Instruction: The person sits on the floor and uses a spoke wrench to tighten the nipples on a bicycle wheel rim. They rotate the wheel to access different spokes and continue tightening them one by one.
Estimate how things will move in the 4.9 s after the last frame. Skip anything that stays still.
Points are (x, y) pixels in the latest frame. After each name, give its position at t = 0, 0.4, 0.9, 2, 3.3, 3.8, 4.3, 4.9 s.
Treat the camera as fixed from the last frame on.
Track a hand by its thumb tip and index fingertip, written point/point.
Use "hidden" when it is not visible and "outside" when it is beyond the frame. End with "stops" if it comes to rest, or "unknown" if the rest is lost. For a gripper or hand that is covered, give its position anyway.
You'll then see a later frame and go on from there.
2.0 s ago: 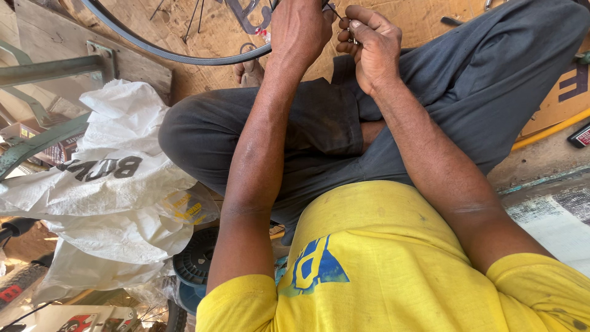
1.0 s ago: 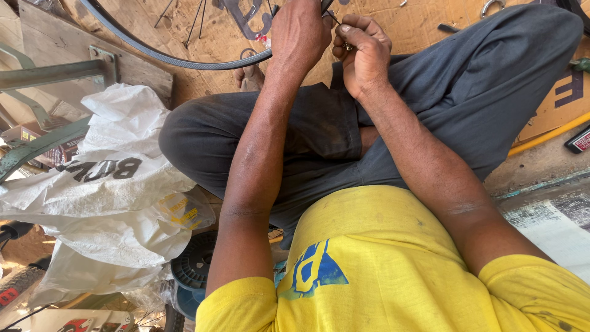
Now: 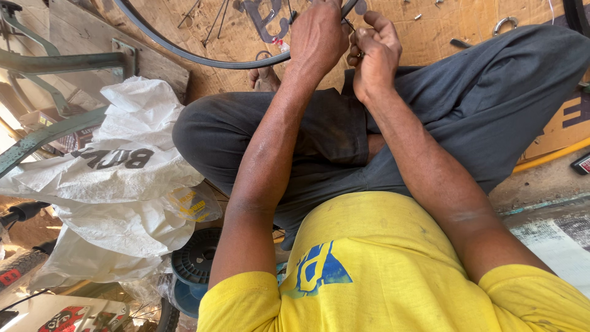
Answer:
black spoked bicycle wheel: (235, 20) (230, 19) (231, 6) (261, 12) outside outside outside (245, 12)
handful of silver spoke nipples: (360, 55) hidden hidden (422, 14) hidden hidden hidden (389, 32)
left hand: (340, 24)/(333, 13) (339, 23)/(337, 7) (336, 19)/(334, 3) (320, 57)/(315, 60) outside outside outside outside/(337, 12)
right hand: (363, 27)/(361, 15) (365, 22)/(358, 15) (367, 19)/(364, 15) outside unknown

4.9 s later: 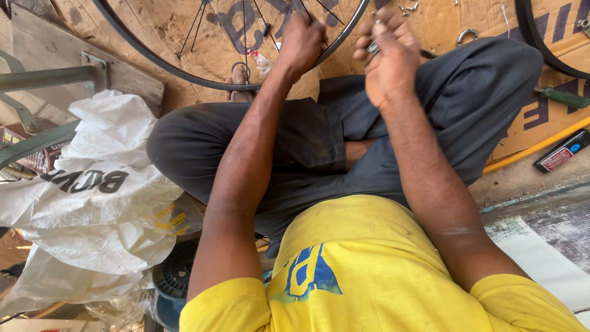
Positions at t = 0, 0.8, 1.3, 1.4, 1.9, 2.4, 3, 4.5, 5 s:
black spoked bicycle wheel: (235, 28) (234, 37) (265, 33) (256, 32) (237, 33) (232, 34) stops
handful of silver spoke nipples: (373, 48) hidden hidden hidden hidden hidden (339, 68) (335, 63) (335, 66)
left hand: (324, 15)/(323, 29) (325, 18)/(328, 30) (348, 14)/(348, 27) (344, 13)/(343, 25) (327, 17)/(323, 30) (323, 19)/(319, 30) (325, 13)/(324, 24) stops
right hand: (381, 27)/(381, 20) (344, 41)/(345, 30) (362, 41)/(362, 36) (354, 41)/(354, 36) (338, 41)/(339, 40) (334, 42)/(335, 42) (337, 45)/(337, 44) (345, 36)/(333, 34) (338, 40)/(336, 28)

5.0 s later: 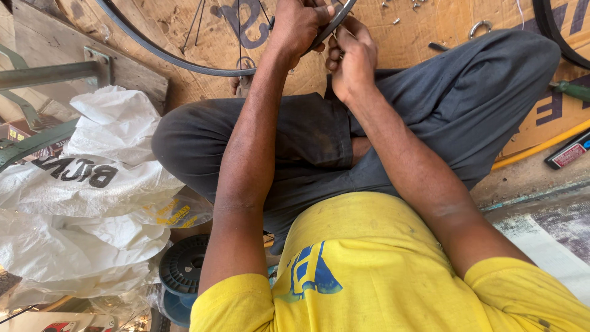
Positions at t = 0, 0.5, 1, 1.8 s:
handful of silver spoke nipples: (338, 58) (338, 55) (361, 42) (350, 50)
left hand: (330, 7)/(327, 16) (328, 9)/(323, 18) (277, 17)/(261, 2) (284, 15)/outside
right hand: (341, 32)/(339, 19) (340, 29)/(336, 20) (368, 27)/(368, 14) (349, 27)/(350, 23)

